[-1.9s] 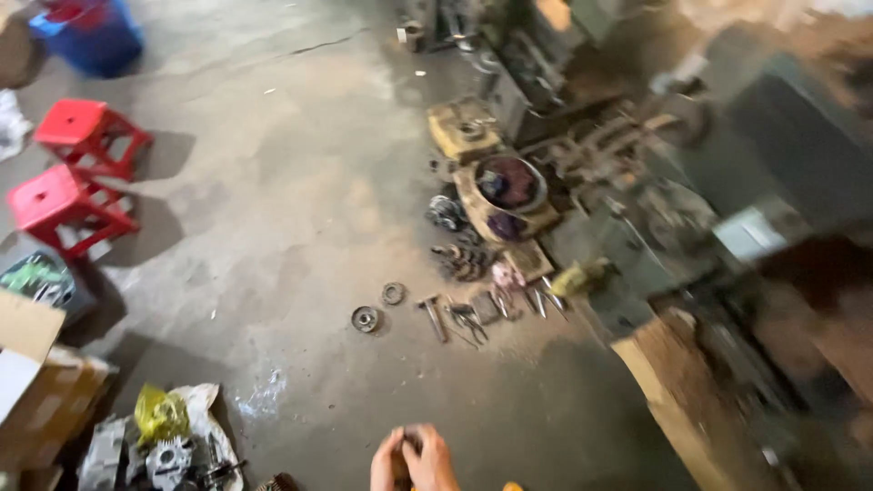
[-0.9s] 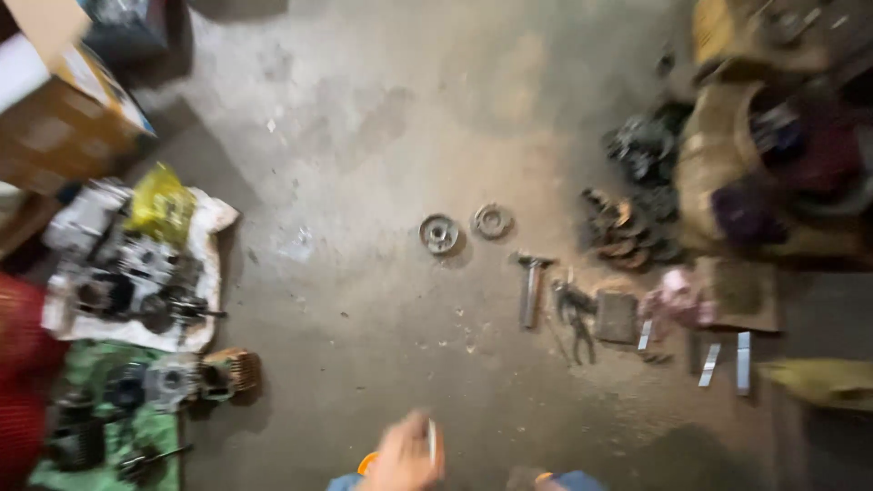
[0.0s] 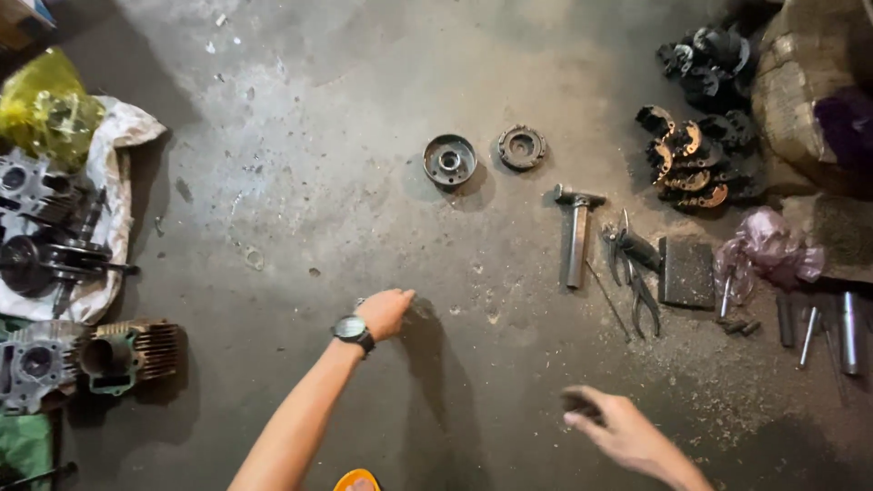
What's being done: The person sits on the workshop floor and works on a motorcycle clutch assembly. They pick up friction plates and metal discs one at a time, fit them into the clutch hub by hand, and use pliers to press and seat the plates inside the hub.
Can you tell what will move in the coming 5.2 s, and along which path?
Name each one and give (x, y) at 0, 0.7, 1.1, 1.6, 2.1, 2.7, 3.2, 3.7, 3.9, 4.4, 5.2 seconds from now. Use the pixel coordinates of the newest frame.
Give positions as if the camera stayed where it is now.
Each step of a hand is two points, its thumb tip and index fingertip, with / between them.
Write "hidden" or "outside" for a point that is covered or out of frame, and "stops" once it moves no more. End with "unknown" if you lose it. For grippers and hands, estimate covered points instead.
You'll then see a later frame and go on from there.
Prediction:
round dark clutch hub plate: (521, 147) (521, 147) (521, 147) (509, 141) (513, 234) (519, 357) (480, 328) (480, 328) (480, 328) (470, 346) (472, 364)
black-handled pick tool: (637, 247) (637, 247) (637, 247) (637, 247) (637, 247) (637, 247) (641, 245) (619, 233) (549, 314) (537, 366) (488, 359)
left hand: (396, 318)/(407, 302) (414, 283)/(422, 271) (426, 341)/(432, 309) (429, 347)/(430, 321) (409, 355)/(424, 307) (417, 350)/(415, 332) (437, 349)/(427, 337) (435, 363)/(425, 353) (449, 365)/(435, 346) (483, 372)/(467, 310) (486, 390)/(466, 334)
right hand: (564, 419)/(561, 396) (533, 462)/(529, 441) (541, 291)/(550, 279) (500, 188)/(512, 139) (487, 392)/(456, 341) (510, 386)/(504, 317) (613, 270)/(631, 250) (600, 250)/(612, 230) (544, 324)/(551, 310) (533, 374)/(533, 343) (490, 366)/(486, 344)

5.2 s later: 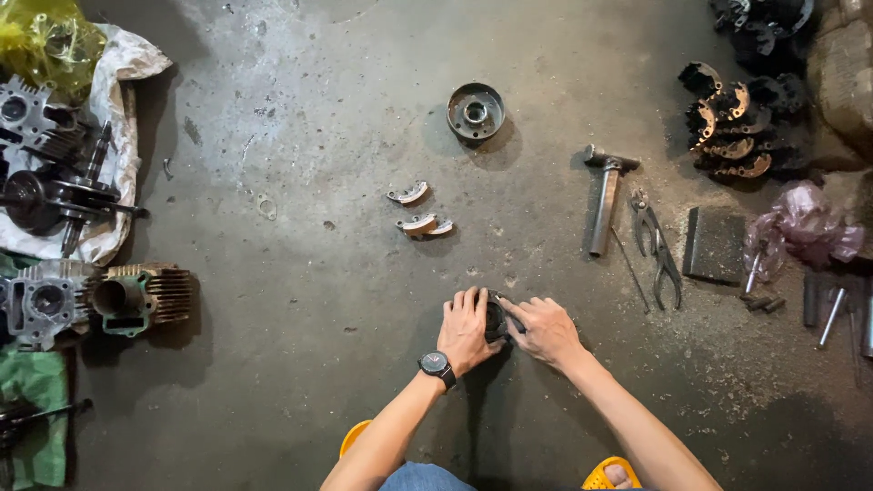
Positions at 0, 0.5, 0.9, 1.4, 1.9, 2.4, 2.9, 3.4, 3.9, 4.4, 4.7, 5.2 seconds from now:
black-handled pick tool: (513, 316) (513, 312) (520, 309) (568, 284) (529, 320) (535, 312) (541, 304) (548, 295) hidden hidden hidden hidden
left hand: (499, 344)/(482, 289) (500, 346)/(484, 289) (507, 324)/(495, 289) (497, 305)/(495, 292) (502, 306)/(496, 293) (493, 313)/(500, 301) (476, 273)/(476, 267) (506, 341)/(493, 279) (498, 336)/(484, 278) (500, 337)/(484, 280) (510, 325)/(489, 288) (497, 304)/(496, 296)
right hand: (506, 322)/(503, 299) (509, 323)/(502, 297) (525, 322)/(515, 299) (537, 316)/(518, 308) (525, 307)/(525, 304) (544, 304)/(543, 302) (544, 304)/(544, 300) (542, 303)/(543, 291) (524, 308)/(521, 291) (521, 309)/(520, 291) (525, 315)/(519, 294) (534, 326)/(514, 303)

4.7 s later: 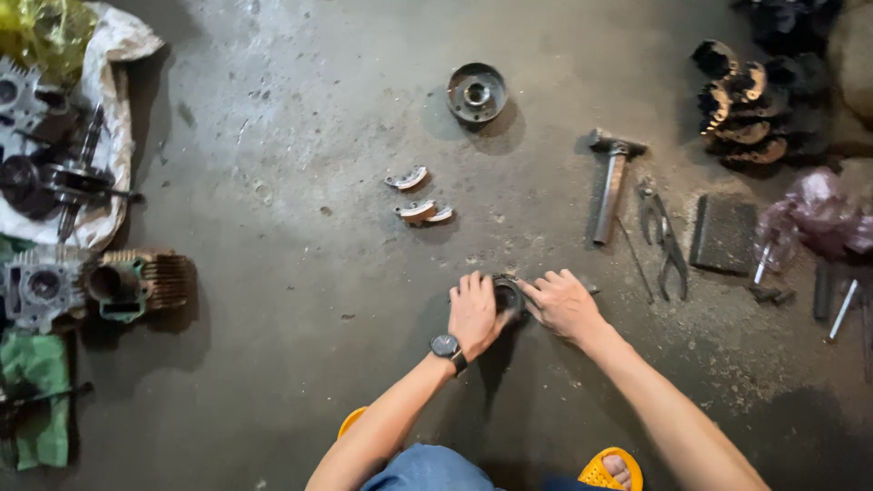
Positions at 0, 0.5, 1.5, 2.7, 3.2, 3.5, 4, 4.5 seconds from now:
black-handled pick tool: hidden hidden (540, 314) hidden hidden hidden hidden (579, 278)
left hand: (511, 314)/(489, 277) (497, 293)/(497, 285) (495, 288)/(499, 279) (477, 269)/(479, 253) (512, 325)/(486, 263) (509, 324)/(488, 267) (514, 324)/(491, 268) (506, 282)/(500, 271)
right hand: (526, 304)/(520, 283) (534, 316)/(514, 292) (528, 290)/(525, 293) (540, 315)/(539, 311) (536, 308)/(541, 300) (527, 301)/(526, 286) stops

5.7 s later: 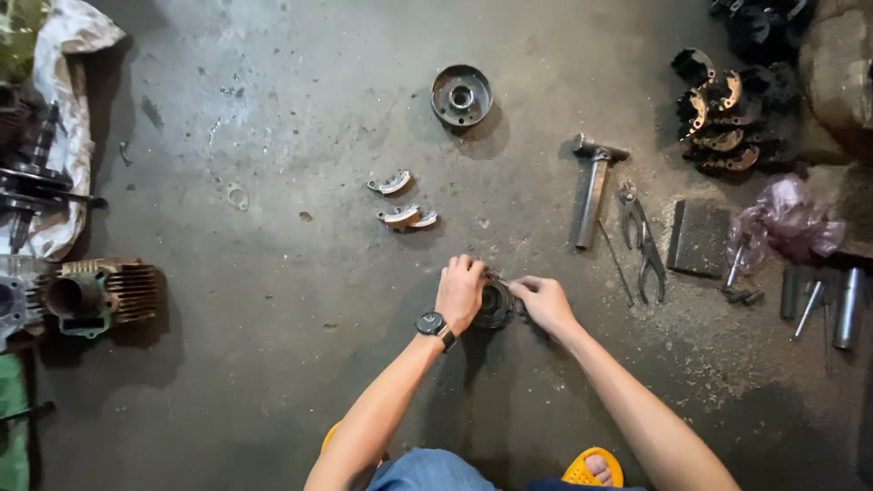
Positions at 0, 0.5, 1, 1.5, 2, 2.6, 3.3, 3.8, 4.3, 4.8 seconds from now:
black-handled pick tool: (525, 300) (595, 297) stops
metal hammer: (593, 190) (585, 184) (611, 181) (544, 307) (537, 290) (538, 299) (528, 302) (512, 308) (511, 313) (521, 316)
thin metal retaining ring: hidden hidden hidden hidden hidden (477, 266) (469, 248) stops
left hand: (482, 282)/(481, 273) (476, 282)/(477, 275) (473, 295)/(459, 258) (492, 329)/(469, 268) (483, 335)/(464, 272) (462, 261)/(462, 255) (478, 343)/(457, 279) (492, 329)/(471, 266) (485, 327)/(472, 270) (488, 335)/(475, 275)
right hand: (512, 287)/(512, 285) (562, 239)/(578, 227) (596, 207)/(622, 202) (539, 324)/(552, 284) (528, 314)/(538, 275) (531, 322)/(543, 290) (523, 327)/(534, 294) (510, 332)/(509, 291) (510, 334)/(510, 293) (514, 342)/(512, 299)

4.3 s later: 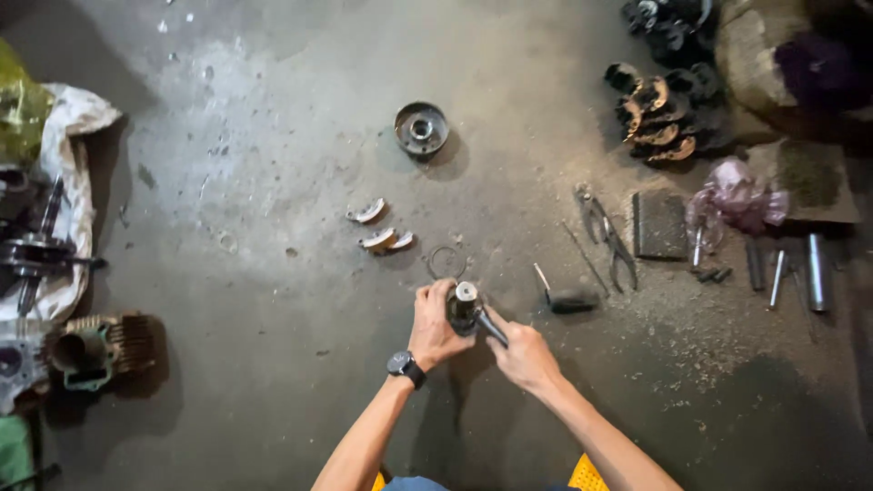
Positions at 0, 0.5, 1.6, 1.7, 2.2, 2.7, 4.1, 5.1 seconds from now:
metal hammer: (479, 314) (488, 318) (530, 215) stops
dark worn clutch shoe: hidden hidden hidden hidden (441, 303) (438, 303) (393, 297) (393, 297)
dark worn clutch shoe: hidden hidden hidden hidden hidden hidden (487, 301) (452, 296)
left hand: (469, 334)/(450, 281) (473, 343)/(454, 285) (450, 307)/(444, 292) (450, 312)/(446, 296) (452, 308)/(451, 304) (446, 305)/(446, 298) (453, 313)/(455, 300) (447, 295)/(450, 290)
right hand: (488, 337)/(485, 298) (494, 345)/(488, 304) (471, 310)/(486, 292) (475, 311)/(485, 297) (479, 302)/(484, 292) (469, 302)/(469, 301) (471, 318)/(472, 308) (469, 289)/(470, 285)

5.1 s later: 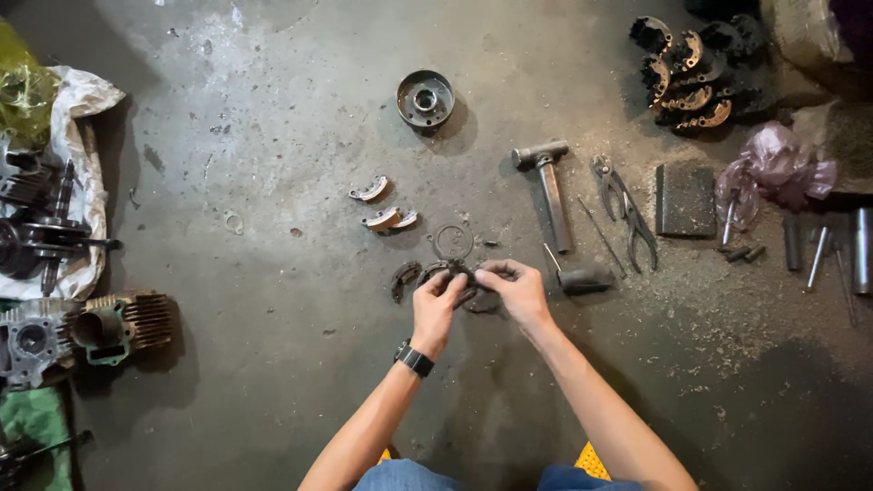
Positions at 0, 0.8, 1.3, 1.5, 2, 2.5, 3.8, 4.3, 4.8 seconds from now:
thin metal rod: (602, 236) (602, 236) (569, 204) (472, 255) (423, 300) (415, 372) (421, 306) (422, 322) (530, 286)
dark worn clutch shoe: (443, 273) (440, 276) (446, 273) (445, 274) (437, 280) (429, 285) (444, 283) (446, 291) (453, 277)
dark worn clutch shoe: (464, 282) (450, 292) (450, 287) (451, 285) (448, 296) (448, 337) (453, 348) stops
left hand: (461, 278)/(465, 273) (437, 290)/(442, 270) (443, 289)/(451, 265) (443, 287)/(450, 264) (450, 299)/(455, 278) (455, 340)/(457, 322) (446, 290)/(453, 273) (452, 297)/(457, 285) (461, 290)/(454, 277)
right hand: (484, 272)/(486, 268) (581, 222)/(589, 219) (569, 229)/(574, 221) (512, 273)/(501, 262) (482, 301)/(483, 292) (461, 370)/(472, 357) (467, 293)/(468, 283) (464, 315)/(472, 309) (528, 276)/(522, 269)

